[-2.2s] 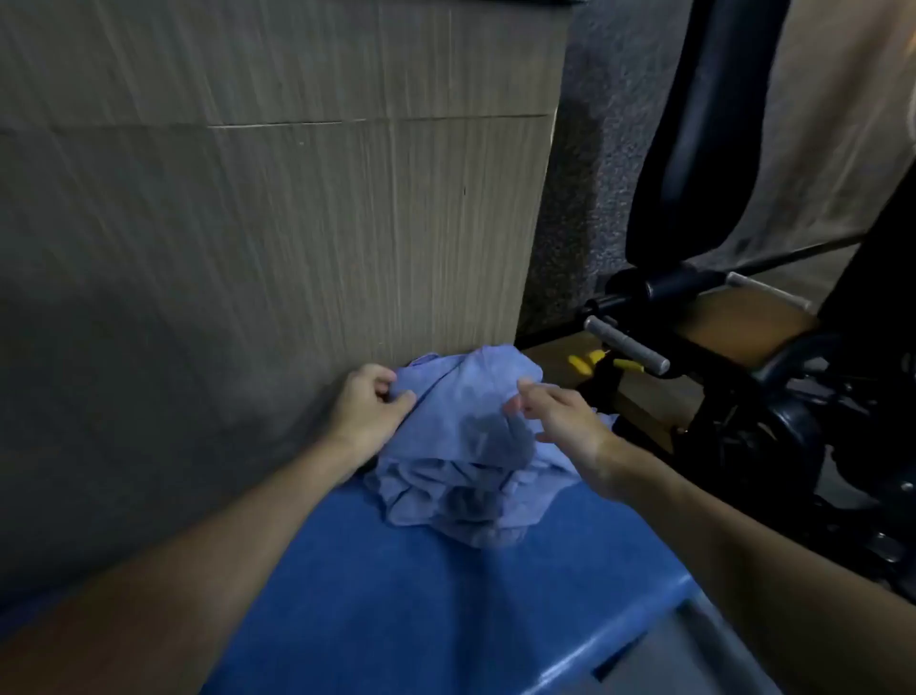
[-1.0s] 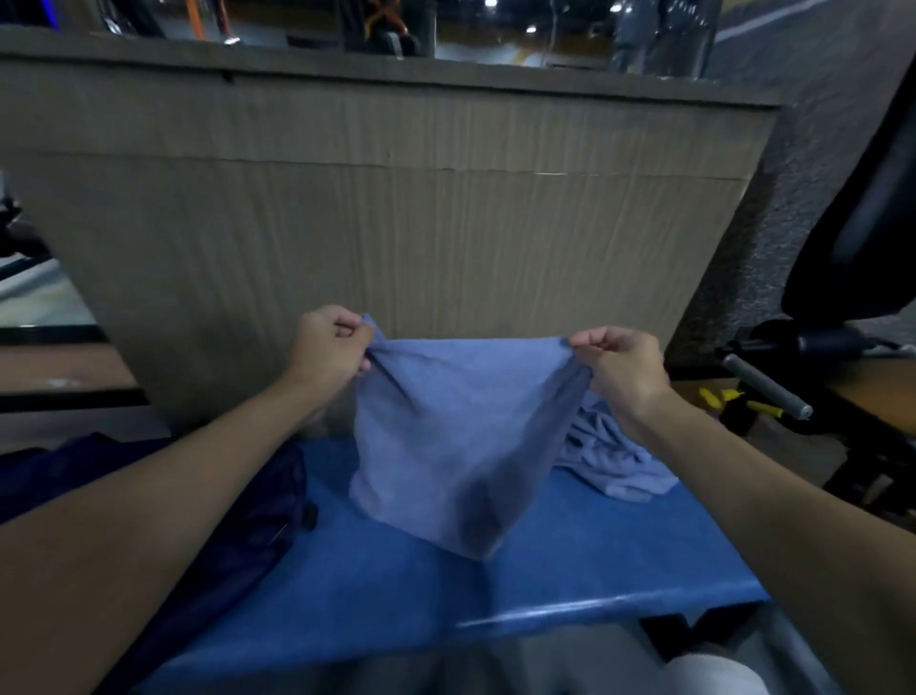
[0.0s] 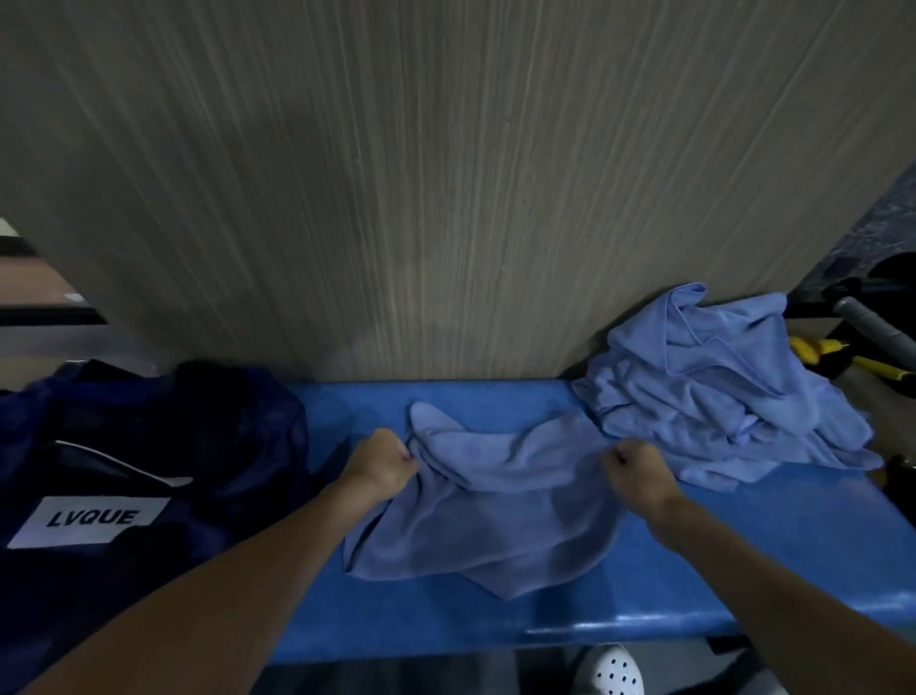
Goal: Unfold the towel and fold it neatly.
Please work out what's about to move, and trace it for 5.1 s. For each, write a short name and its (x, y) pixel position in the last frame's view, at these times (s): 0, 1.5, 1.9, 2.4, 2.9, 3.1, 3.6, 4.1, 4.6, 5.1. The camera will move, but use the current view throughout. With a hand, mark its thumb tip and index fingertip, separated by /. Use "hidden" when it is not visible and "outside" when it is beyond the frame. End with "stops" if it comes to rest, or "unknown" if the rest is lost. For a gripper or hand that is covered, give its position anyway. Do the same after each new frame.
blue towel with YOGA FITNESS print: (487, 502) (534, 370) (553, 477) (514, 413) (560, 469) (540, 396) (509, 453) (488, 547) stops
left hand: (408, 461)/(393, 475) (325, 222)/(296, 198) (276, 246)/(281, 225) (266, 254)/(261, 229) (319, 286)/(308, 282) (307, 211)/(298, 211) (317, 415)/(339, 440) (370, 518)/(390, 523) (401, 464)/(396, 445) (395, 449)/(393, 442)
right hand: (611, 458)/(616, 473) (782, 263)/(785, 274) (827, 286)/(824, 247) (802, 292)/(795, 277) (830, 293)/(830, 308) (811, 244)/(812, 254) (694, 452)/(697, 465) (598, 522)/(582, 513) (576, 453)/(576, 460) (567, 443)/(571, 441)

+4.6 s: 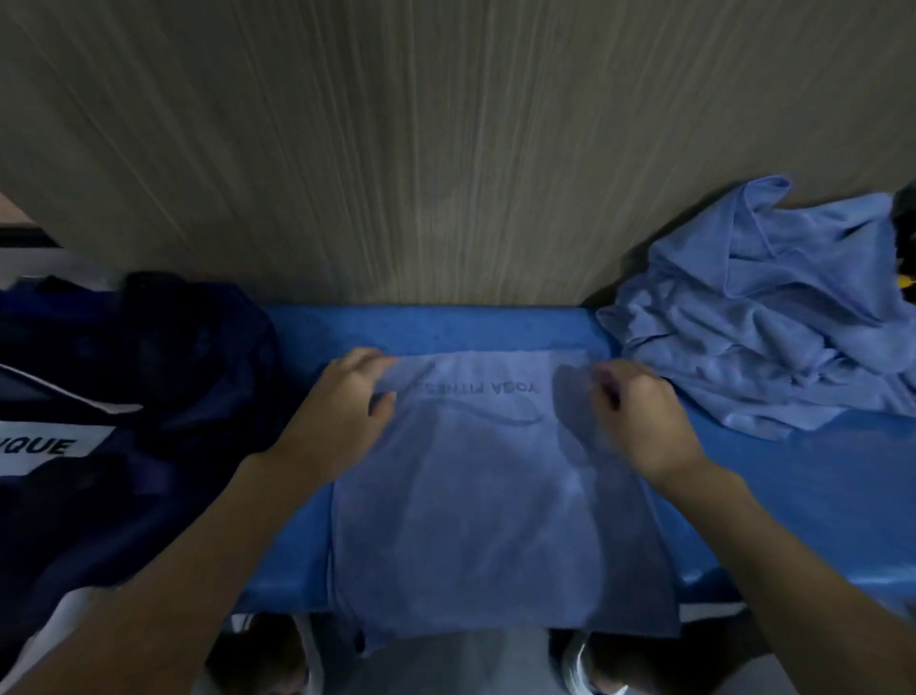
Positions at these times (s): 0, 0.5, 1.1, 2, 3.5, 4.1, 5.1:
blue towel with YOGA FITNESS print: (494, 494) (488, 491) (490, 486) (491, 475) hidden hidden (575, 489)
left hand: (389, 396)/(386, 375) (385, 380)/(383, 372) (392, 376)/(393, 379) (368, 345)/(365, 356) unknown
right hand: (601, 390)/(600, 398) (588, 380)/(594, 377) (588, 382)/(590, 381) (609, 360)/(602, 361) unknown

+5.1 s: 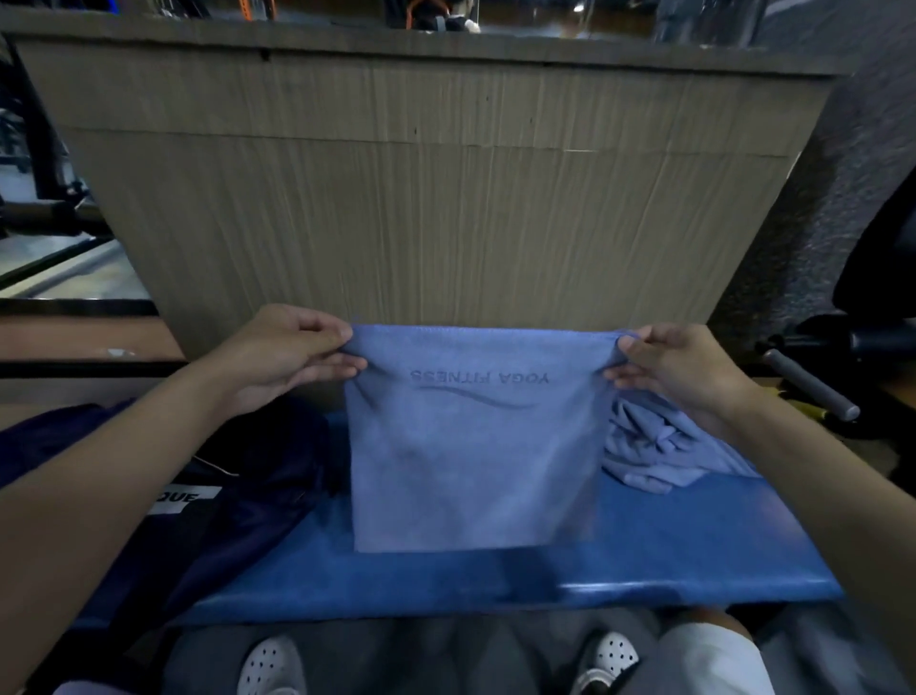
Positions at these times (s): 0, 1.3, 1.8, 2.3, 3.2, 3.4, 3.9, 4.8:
blue towel with YOGA FITNESS print: (477, 437) (476, 515) (471, 504) (471, 505) (475, 502) (475, 502) (475, 502) (462, 509)
left hand: (346, 332)/(354, 339) (371, 480)/(375, 488) (380, 461)/(382, 472) (385, 462)/(382, 468) (447, 512)/(442, 473) (470, 518)/(468, 482) (440, 509)/(427, 470) (441, 515)/(435, 496)
right hand: (619, 339)/(622, 351) (582, 479)/(582, 493) (558, 464)/(562, 478) (555, 459)/(562, 475) (517, 489)/(525, 465) (488, 504)/(490, 484) (517, 485)/(519, 459) (478, 504)/(473, 492)

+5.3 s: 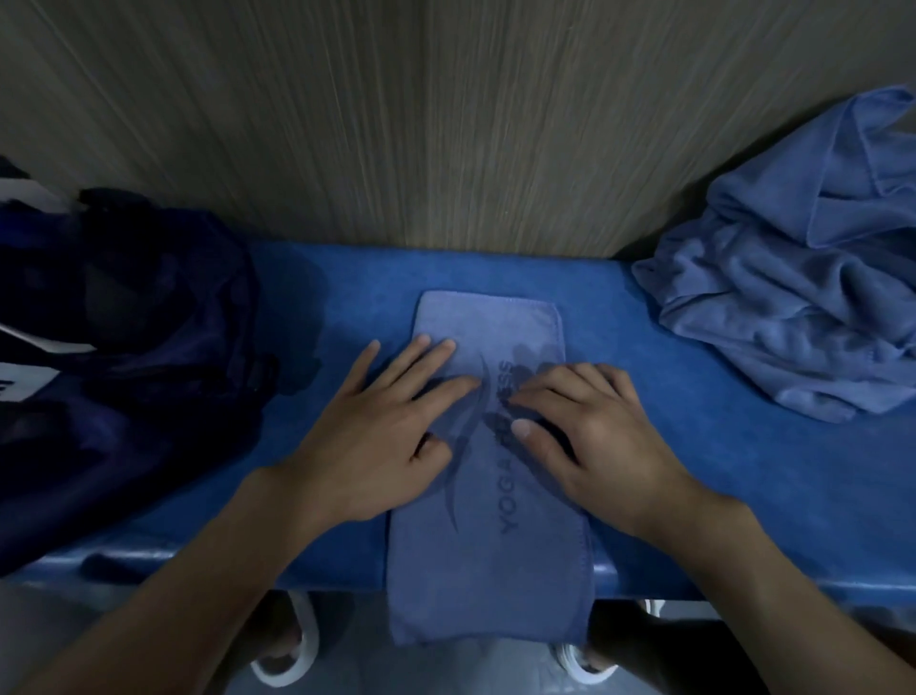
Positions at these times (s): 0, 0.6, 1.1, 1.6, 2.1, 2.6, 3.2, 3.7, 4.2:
blue towel with YOGA FITNESS print: (490, 466) (489, 455) (488, 444) (495, 427) (494, 443) (496, 444) (499, 438) (498, 412) (499, 432)
left hand: (437, 430)/(473, 372) (434, 325)/(421, 319) (431, 320)/(421, 331) (444, 315)/(452, 295) (424, 355)/(434, 343) (454, 358)/(438, 357) (459, 368)/(450, 327) (446, 338)/(453, 303) (468, 373)/(450, 365)
right hand: (516, 418)/(511, 403) (528, 346)/(562, 338) (533, 329)/(549, 330) (548, 325)/(542, 309) (550, 352)/(529, 328) (548, 374)/(550, 357) (543, 369)/(563, 338) (550, 349)/(564, 321) (549, 374)/(567, 389)

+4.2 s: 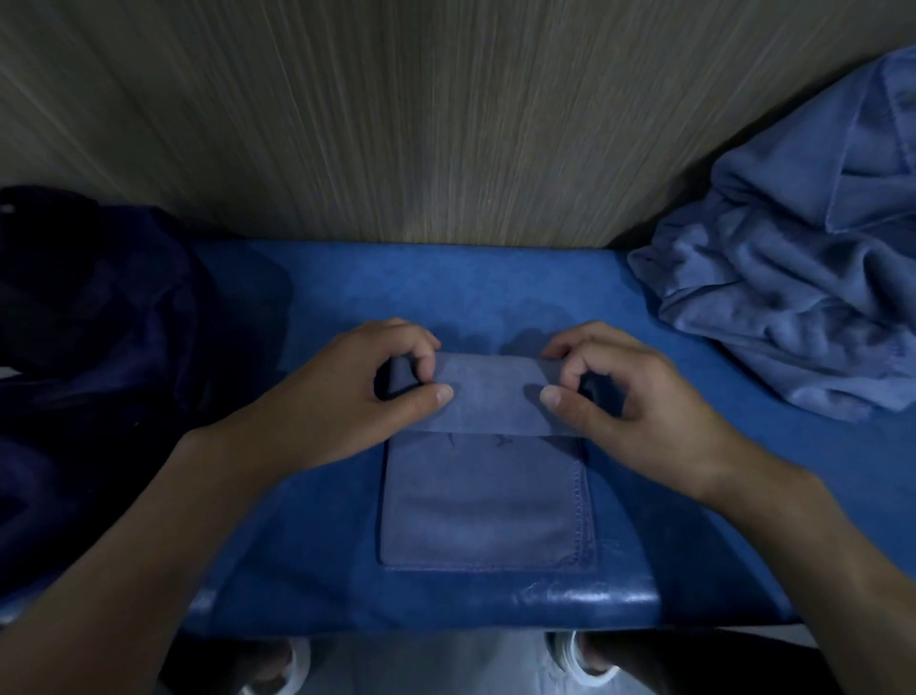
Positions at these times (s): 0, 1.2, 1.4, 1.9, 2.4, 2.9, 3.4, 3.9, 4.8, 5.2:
blue towel with YOGA FITNESS print: (488, 451) (499, 406) (497, 412) (490, 420) (355, 271) (305, 227) (290, 238) stops
plain blue towel: hidden hidden hidden hidden hidden hidden hidden outside (580, 388) (509, 409)
left hand: (450, 389)/(430, 379) (469, 421)/(432, 396) (468, 425)/(476, 370) (465, 446)/(483, 372) (336, 320)/(346, 289) (333, 299)/(318, 236) (490, 221)/(485, 186) (863, 134)/(791, 161) (428, 325)/(425, 327) (396, 413)/(332, 420)
right hand: (542, 387)/(563, 401) (545, 382)/(571, 381) (539, 414)/(537, 368) (513, 466)/(500, 371) (382, 314)/(401, 246) (352, 248)/(383, 206) (581, 206)/(603, 207) outside (714, 331)/(680, 309) (607, 324)/(602, 286)

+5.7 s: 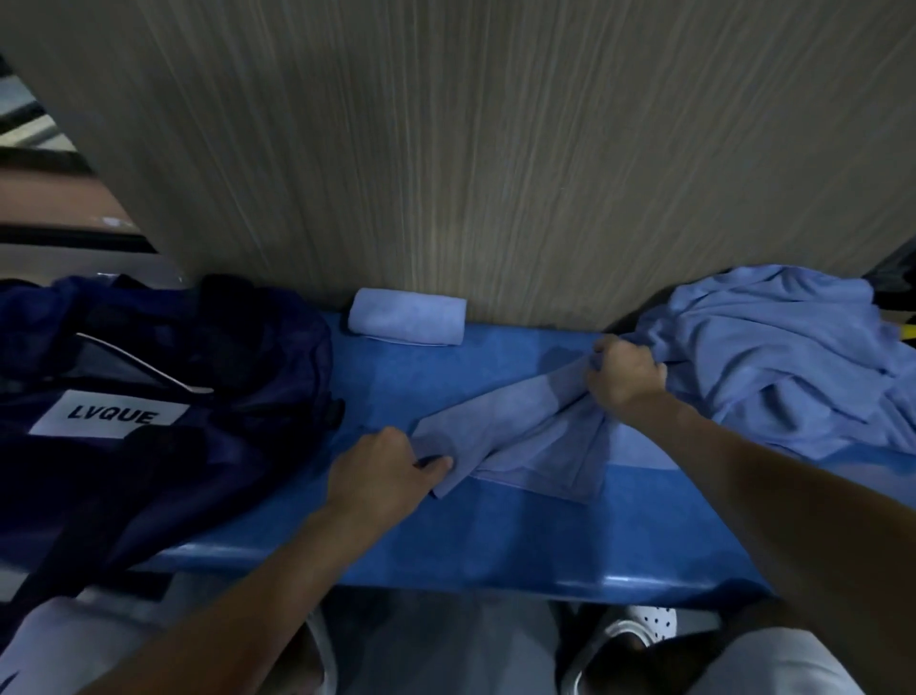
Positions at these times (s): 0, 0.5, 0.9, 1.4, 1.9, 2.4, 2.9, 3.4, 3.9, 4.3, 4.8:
plain blue towel: (522, 433) (534, 424) (552, 393) (598, 317) (579, 385) (578, 358) (591, 402) (564, 294) (513, 472) (509, 508) (509, 508)
left hand: (446, 452)/(401, 479) (429, 454)/(412, 484) (403, 307)/(397, 317) (387, 117)/(401, 97) (380, 170)/(378, 129) (356, 216)/(349, 148) (356, 214)/(354, 232) (295, 38)/(310, 45) (352, 470)/(355, 503) (385, 496)/(387, 526) (410, 471)/(418, 462)
right hand: (592, 365)/(594, 367) (621, 366)/(626, 367) (710, 297)/(717, 310) outside outside outside outside outside (744, 550)/(756, 574) (695, 556)/(685, 561) (620, 487)/(617, 486)

